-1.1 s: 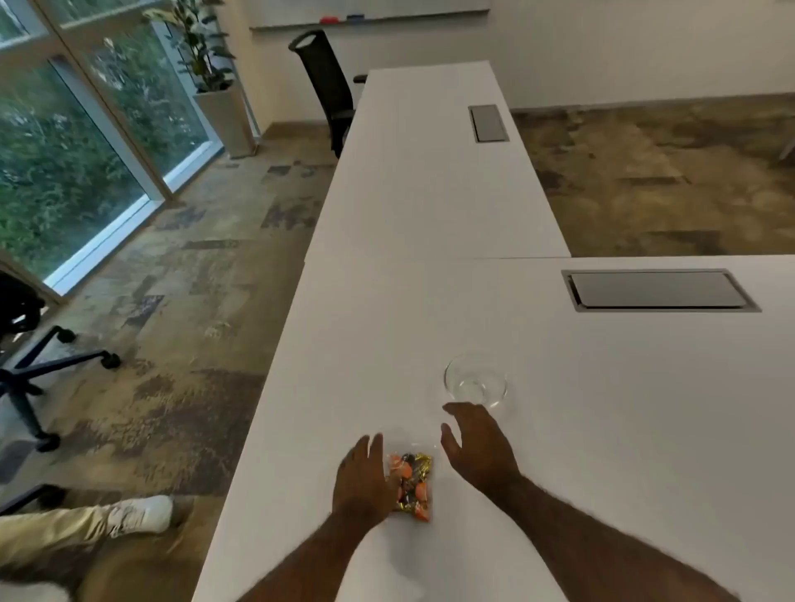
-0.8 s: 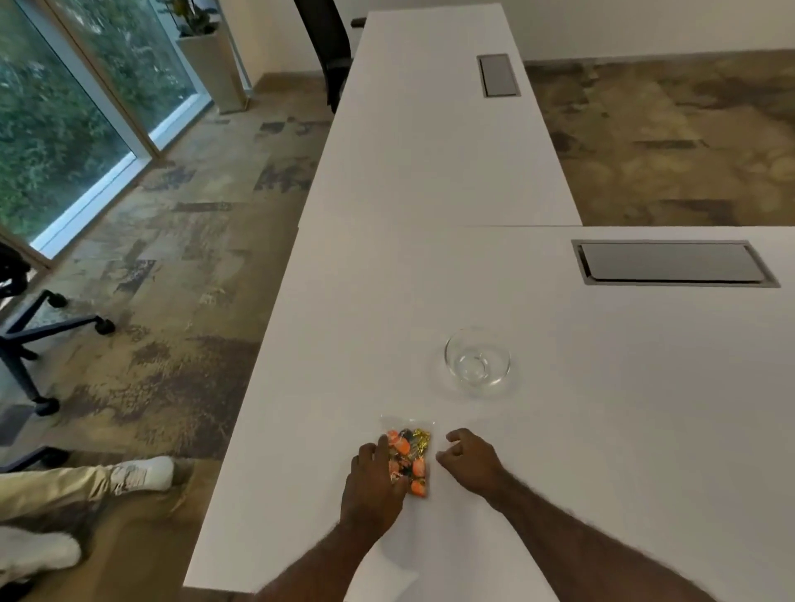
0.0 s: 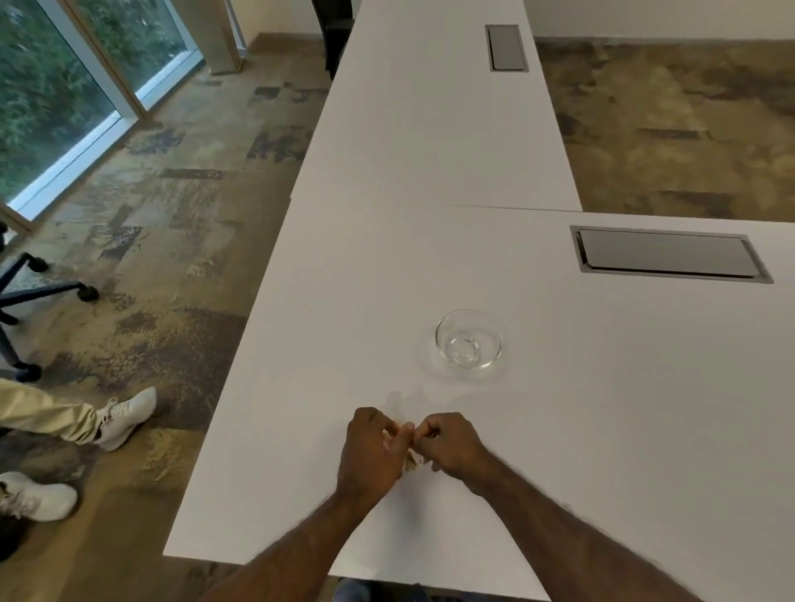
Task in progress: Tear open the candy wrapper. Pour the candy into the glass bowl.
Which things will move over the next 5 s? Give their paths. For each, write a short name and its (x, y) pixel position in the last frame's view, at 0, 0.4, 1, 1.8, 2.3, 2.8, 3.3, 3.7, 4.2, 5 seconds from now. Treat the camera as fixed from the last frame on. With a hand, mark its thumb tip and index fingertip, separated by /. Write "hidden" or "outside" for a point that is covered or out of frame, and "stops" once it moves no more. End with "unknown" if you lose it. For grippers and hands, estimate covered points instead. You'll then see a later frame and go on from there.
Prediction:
clear plastic candy bag: (407, 449) (406, 435) (404, 425) (461, 399) (487, 383) (511, 336) (496, 337) (484, 336) (486, 330) (485, 326)
orange and gold wrapped candies: (409, 459) (407, 448) (404, 417) (459, 394) (488, 371) (510, 339) (496, 351) (478, 340) (469, 341) (469, 345)
left hand: (407, 425)/(395, 432) (392, 421)/(399, 433) (379, 413)/(378, 421) (438, 371)/(434, 376) (468, 346)/(470, 351) (441, 342)/(426, 323) (453, 356)/(441, 336) (453, 356)/(440, 336) (452, 357)/(440, 335) (433, 325)/(448, 344)
right hand: (413, 440)/(418, 450) (397, 438)/(406, 446) (427, 414)/(435, 423) (457, 392)/(448, 392) (490, 382)/(468, 368) (519, 345)/(503, 333) (514, 344)/(511, 338) (492, 332)/(506, 326) (492, 317)/(503, 321) (509, 334)/(518, 332)

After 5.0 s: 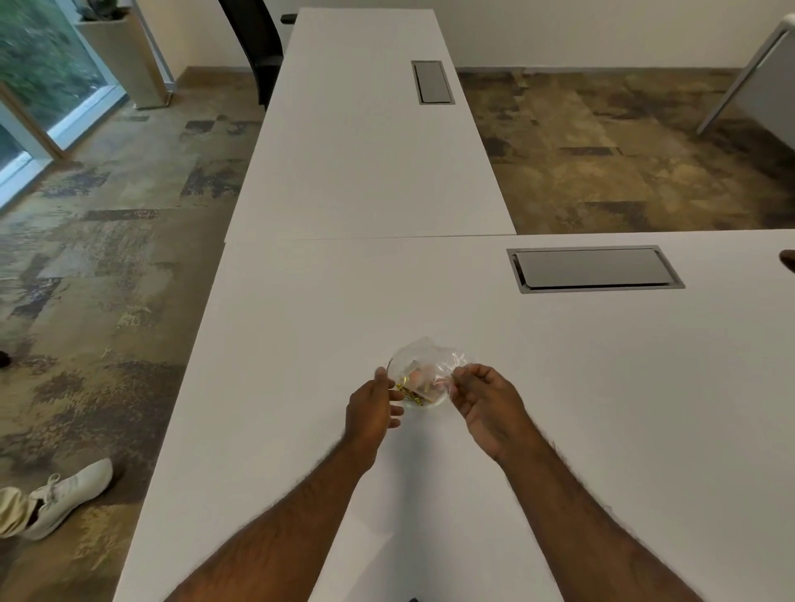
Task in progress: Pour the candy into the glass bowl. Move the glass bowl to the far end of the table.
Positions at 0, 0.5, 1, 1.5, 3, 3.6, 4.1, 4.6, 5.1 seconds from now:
clear plastic candy bag: (430, 369) (373, 469) (364, 502) (364, 512) (392, 507) hidden hidden hidden hidden
orange and gold wrapped candies: (420, 384) (420, 384) (420, 384) (420, 384) (420, 383) (483, 371) (592, 342) (660, 333) (661, 343)
small glass bowl: (420, 376) (420, 376) (420, 376) (420, 376) (417, 379) (482, 367) (593, 335) (662, 325) (664, 336)
left hand: (379, 371)/(397, 388) (345, 456)/(350, 456) (341, 495)/(323, 476) (366, 542)/(351, 486) (375, 359)/(401, 357) (453, 344)/(463, 342) (573, 312)/(578, 312) (640, 294)/(650, 303) (644, 303)/(650, 314)
right hand: (454, 375)/(462, 372) (391, 503)/(405, 498) (384, 525)/(397, 492) (372, 544)/(383, 486) (439, 359)/(432, 354) (506, 350)/(497, 341) (623, 318)/(611, 313) (701, 307)/(684, 304) (702, 322)/(687, 317)

